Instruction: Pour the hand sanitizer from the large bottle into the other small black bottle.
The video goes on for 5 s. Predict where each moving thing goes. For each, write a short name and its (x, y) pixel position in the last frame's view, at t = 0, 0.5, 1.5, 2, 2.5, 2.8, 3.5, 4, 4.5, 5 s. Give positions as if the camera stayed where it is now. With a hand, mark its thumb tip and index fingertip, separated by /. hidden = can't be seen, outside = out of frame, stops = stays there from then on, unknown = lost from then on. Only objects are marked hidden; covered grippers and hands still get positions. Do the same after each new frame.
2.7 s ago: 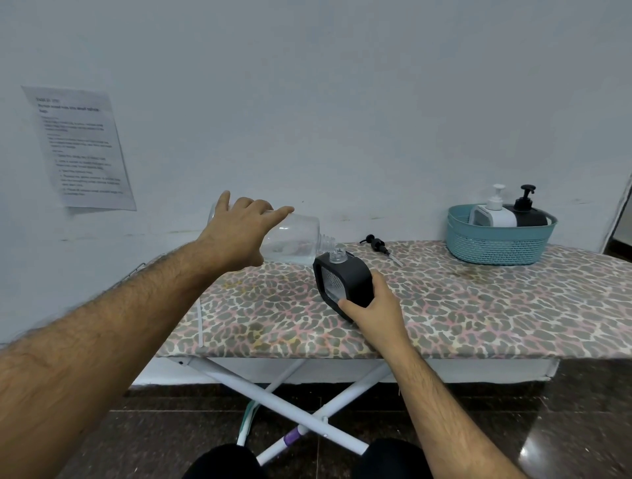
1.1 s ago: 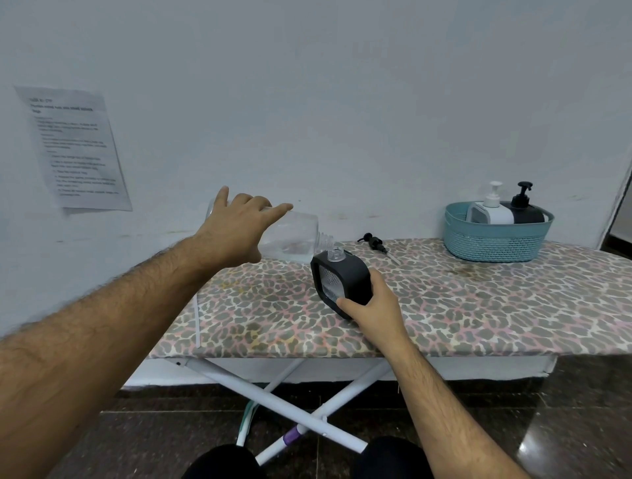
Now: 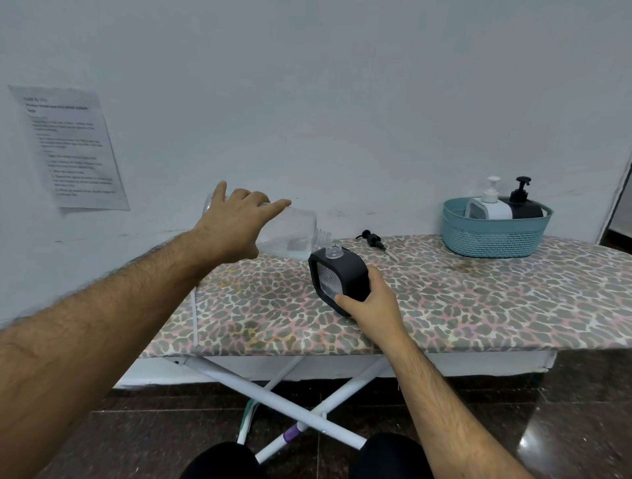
large clear plastic bottle: (270, 231) (270, 230) (274, 226) (274, 225) (275, 222) (276, 222) (277, 221) (279, 218) (281, 216) (282, 212)
left hand: (258, 249)/(287, 194) (258, 248)/(289, 193) (259, 245)/(293, 191) (259, 243)/(294, 191) (260, 241)/(296, 189) (260, 238)/(298, 188) (260, 236)/(299, 187) (259, 231)/(302, 185) (263, 227)/(305, 185) (262, 215)/(308, 182)

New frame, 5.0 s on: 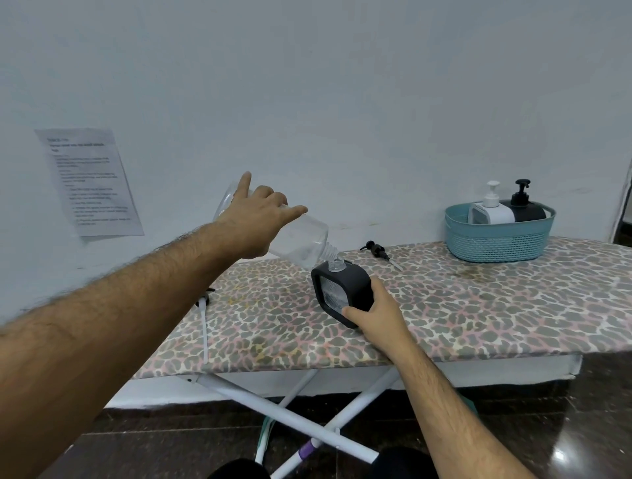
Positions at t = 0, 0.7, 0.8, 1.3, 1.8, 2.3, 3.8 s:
large clear plastic bottle: (281, 230) (285, 229) (286, 228) (287, 226) (292, 222) (296, 219) (309, 205)
left hand: (263, 234)/(305, 200) (264, 228)/(310, 198) (264, 225)/(312, 197) (266, 224)/(314, 197) (270, 219)/(319, 195) (275, 215)/(323, 195) (298, 198)/(345, 193)

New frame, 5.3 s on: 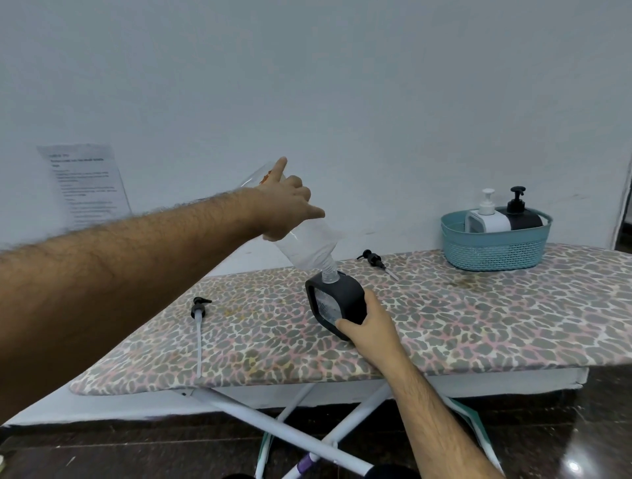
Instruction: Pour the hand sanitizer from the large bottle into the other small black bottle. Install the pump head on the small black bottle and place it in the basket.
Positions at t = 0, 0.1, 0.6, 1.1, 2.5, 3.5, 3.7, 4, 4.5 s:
large clear plastic bottle: (293, 224) (286, 229) (275, 259) (260, 269) (245, 276) stops
small black square bottle: (336, 304) (336, 305) (336, 304) (336, 303) (333, 305) (326, 295) stops
left hand: (273, 220)/(325, 206) (264, 235)/(315, 209) (271, 286)/(286, 227) (273, 280)/(243, 250) (273, 302)/(269, 293) (335, 285)/(312, 271) (336, 280)/(315, 266) (335, 284)/(315, 269) (334, 285)/(314, 271)
right hand: (337, 320)/(344, 293) (337, 321)/(345, 294) (337, 321)/(345, 291) (337, 321)/(346, 291) (337, 322)/(345, 295) (365, 281)/(363, 259) (370, 262)/(373, 250) (364, 253)/(372, 240) (366, 260)/(368, 254)

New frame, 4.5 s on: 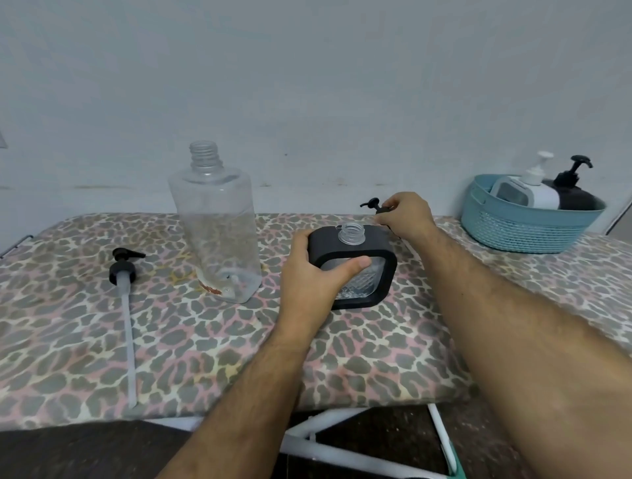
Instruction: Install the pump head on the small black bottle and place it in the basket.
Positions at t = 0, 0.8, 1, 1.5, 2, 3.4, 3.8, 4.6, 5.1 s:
small black square bottle: (353, 267) (350, 291) (349, 297) stops
black pump head with short tube: (383, 209) (417, 140) (420, 130) (371, 176) (363, 207) (351, 245) stops
left hand: (366, 260)/(330, 233) (365, 283)/(329, 250) (365, 294)/(328, 257) (353, 300)/(324, 260) stops
right hand: (379, 220)/(380, 212) (418, 141)/(423, 115) (420, 134)/(420, 111) (367, 185)/(367, 159) (357, 214)/(357, 198) (341, 250)/(353, 200) (352, 249)/(356, 198) (339, 256)/(372, 182) (355, 250)/(371, 187)

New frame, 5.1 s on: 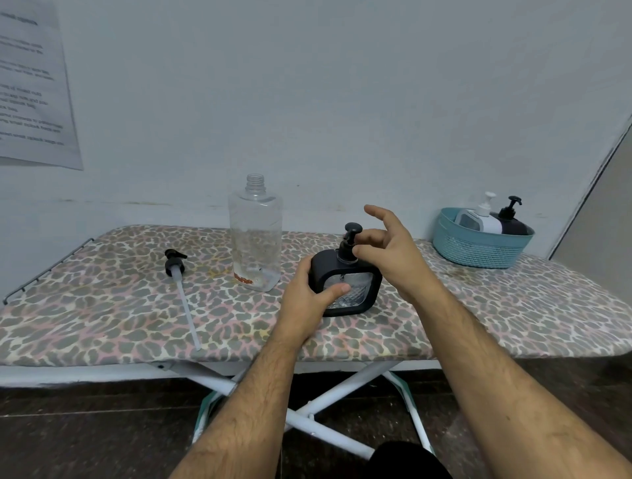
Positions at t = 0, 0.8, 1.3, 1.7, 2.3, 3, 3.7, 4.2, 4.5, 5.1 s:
left hand: (349, 284)/(330, 257) (350, 284)/(329, 257) (350, 284)/(330, 256) (349, 284)/(330, 257) (349, 285)/(330, 257) (349, 285)/(328, 258) (350, 285)/(328, 259) (350, 286)/(329, 260) (350, 285)/(330, 259) (350, 283)/(316, 243)
right hand: (353, 249)/(363, 209) (343, 249)/(363, 209) (344, 253)/(362, 208) (338, 251)/(357, 208) (346, 255)/(341, 233) (341, 253)/(352, 250) (338, 249)/(344, 247) (337, 247)/(351, 255) (338, 251)/(345, 251) (368, 283)/(364, 250)

